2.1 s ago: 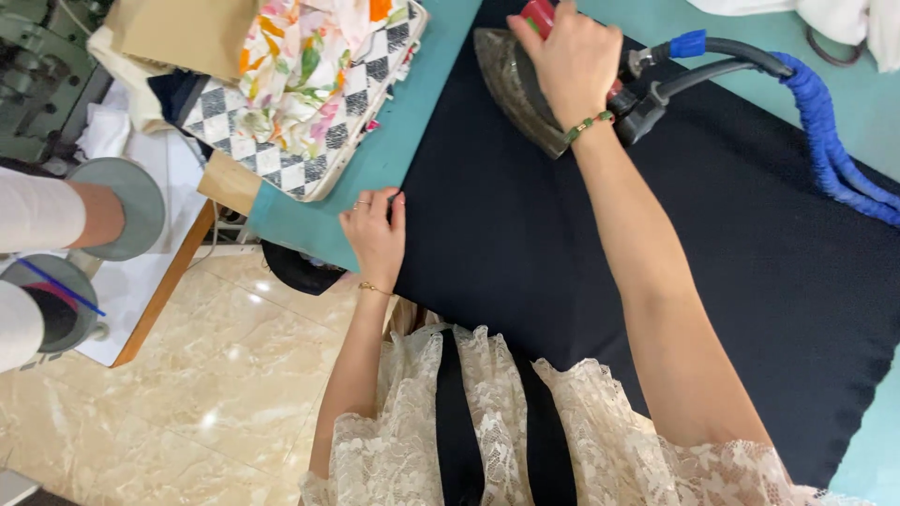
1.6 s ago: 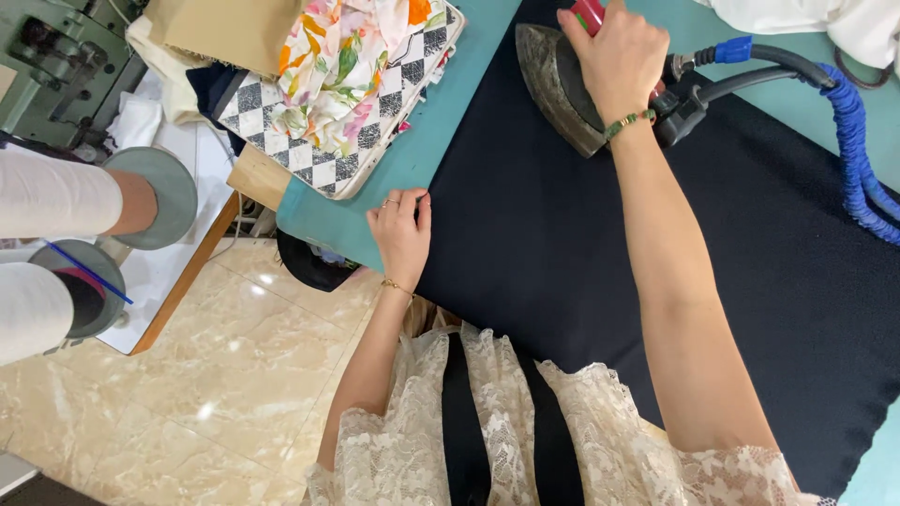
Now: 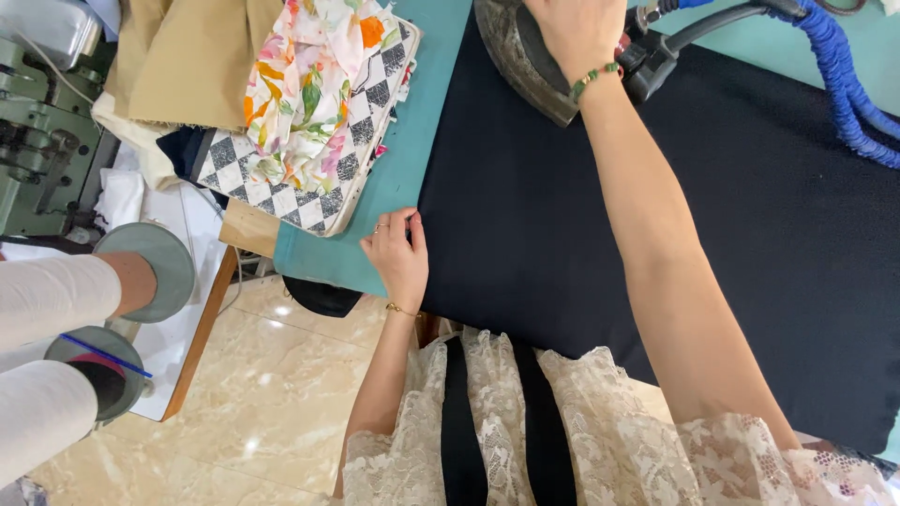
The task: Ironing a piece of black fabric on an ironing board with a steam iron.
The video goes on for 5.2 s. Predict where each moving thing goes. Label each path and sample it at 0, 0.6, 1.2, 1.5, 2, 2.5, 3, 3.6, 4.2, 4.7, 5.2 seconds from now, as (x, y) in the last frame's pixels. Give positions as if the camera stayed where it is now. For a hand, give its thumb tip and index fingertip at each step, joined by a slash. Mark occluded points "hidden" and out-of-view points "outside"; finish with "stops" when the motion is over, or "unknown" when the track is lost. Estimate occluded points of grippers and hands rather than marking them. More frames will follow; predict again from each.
steam iron with red handle: hidden (546, 186) (565, 80) (567, 53) (554, 127) (569, 63) (569, 156) (595, 206) (588, 83) (589, 64) (591, 43)
left hand: (415, 215)/(413, 211) (418, 216)/(415, 211) (415, 214)/(414, 209) (414, 211)/(412, 206) (420, 211)/(416, 205) (428, 210)/(420, 206) (427, 215)/(423, 209) (424, 217)/(420, 217) (443, 226)/(439, 222) (419, 199)/(415, 196) (421, 193)/(417, 191)

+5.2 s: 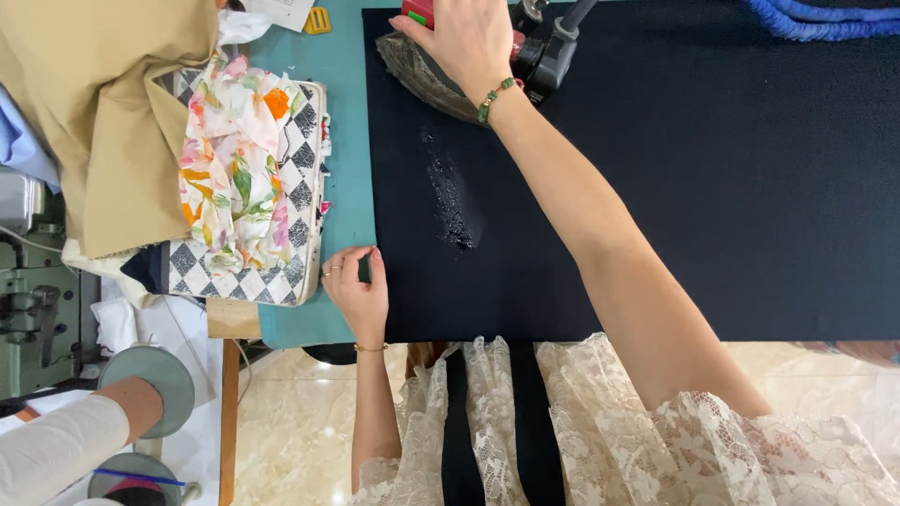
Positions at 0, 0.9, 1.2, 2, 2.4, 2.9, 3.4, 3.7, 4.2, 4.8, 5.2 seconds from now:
steam iron with red handle: (472, 53) (486, 151) (484, 120) (474, 66) (469, 75) (468, 169) (513, 250) (519, 206) (512, 182) (523, 284) (492, 242)
left hand: (376, 251)/(371, 251) (378, 253)/(372, 254) (379, 252)/(374, 251) (366, 250)/(360, 253) (371, 233)/(366, 233) (331, 149)/(325, 144) stops
right hand: (395, 20)/outside (410, 131)/(466, 115) (407, 92)/(463, 83) (398, 23)/(452, 22) (396, 28)/(453, 27) (412, 121)/(461, 126) (457, 239)/(503, 229) (473, 161)/(521, 164) (465, 132)/(512, 136) (459, 316)/(500, 279) (426, 234)/(478, 218)

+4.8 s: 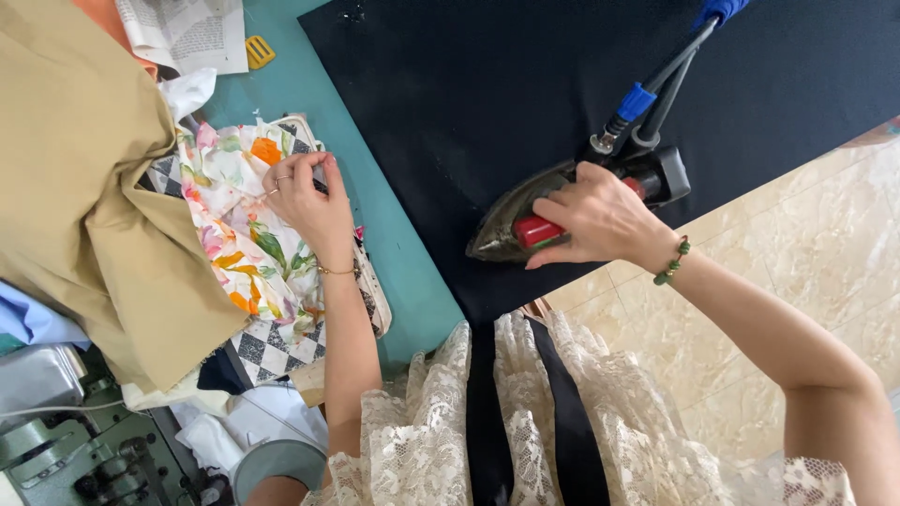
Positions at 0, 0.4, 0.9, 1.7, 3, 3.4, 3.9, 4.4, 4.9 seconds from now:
steam iron with red handle: (577, 211) (527, 184) (440, 72) (426, 43) (460, 98) (469, 97) (429, 29) (428, 29) (441, 60)
right hand: (527, 270)/(550, 217) (460, 207)/(502, 167) (357, 47)/(412, 17) (338, 8)/outside (381, 93)/(428, 52) (390, 78)/(442, 46) outside outside (364, 35)/outside

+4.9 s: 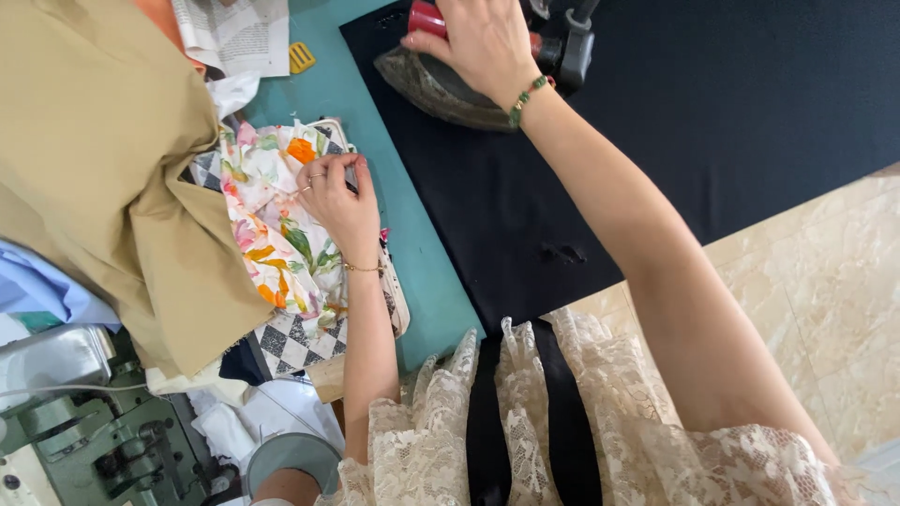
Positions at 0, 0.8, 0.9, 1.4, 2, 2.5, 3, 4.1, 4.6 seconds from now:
steam iron with red handle: (481, 67) (560, 178) (547, 164) (470, 59) (454, 39) (499, 73) (585, 159) hidden (714, 205)
left hand: (360, 159)/(355, 161) (363, 159)/(360, 161) (363, 159)/(360, 161) (359, 161)/(356, 162) (354, 158)/(351, 159) (371, 158)/(364, 159) (386, 165)/(380, 165) (535, 283)/(500, 258) (533, 276)/(499, 253)
right hand: (407, 41)/outside (494, 181)/(542, 159) (481, 164)/(527, 139) (392, 22)/outside outside (423, 59)/(469, 34) (515, 167)/(555, 135) unknown

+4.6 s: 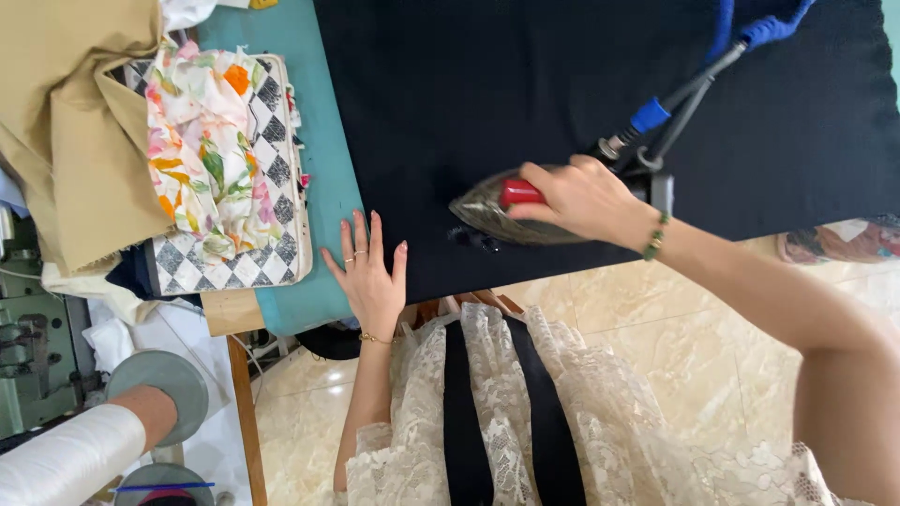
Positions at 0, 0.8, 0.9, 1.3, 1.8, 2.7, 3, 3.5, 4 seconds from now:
steam iron with red handle: (560, 201) (528, 223) (520, 211) (494, 176) (505, 193) (488, 195) (459, 133) (460, 126) (502, 213)
left hand: (403, 243)/(375, 214) (386, 248)/(369, 222) (385, 249)/(368, 222) (386, 243)/(366, 218) (365, 229)/(359, 206) (355, 210)/(335, 183) (358, 210)/(337, 183) stops
right hand: (511, 219)/(531, 181) (467, 239)/(497, 210) (458, 226)/(490, 198) (429, 177)/(465, 151) (441, 204)/(477, 173) (424, 189)/(469, 171) (392, 110)/(439, 90) (392, 99)/(440, 78) (442, 220)/(484, 193)

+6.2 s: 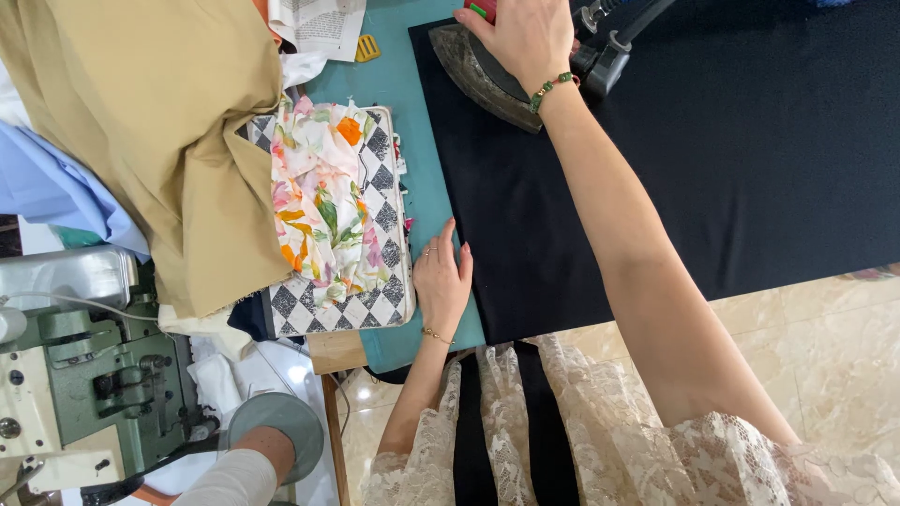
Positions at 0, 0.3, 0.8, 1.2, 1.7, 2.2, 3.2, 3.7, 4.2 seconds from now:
steam iron with red handle: (523, 59) (526, 59) (557, 130) (581, 166) (582, 111) (576, 79) (636, 198) (646, 146) (643, 104)
left hand: (464, 244)/(450, 219) (467, 241)/(453, 218) (473, 245)/(461, 221) (475, 246)/(463, 221) (476, 246)/(464, 221) (475, 245)/(462, 220) (484, 255)/(473, 229) (486, 256)/(476, 234) (583, 236)/(564, 190)
right hand: (460, 13)/(501, 3) (462, 18)/(501, 21) (493, 89)/(539, 85) (515, 139)/(565, 132) (519, 70)/(568, 67) (517, 27)/(558, 26) (574, 167)/(622, 155) (587, 106)/(640, 99) (590, 52)/(630, 50)

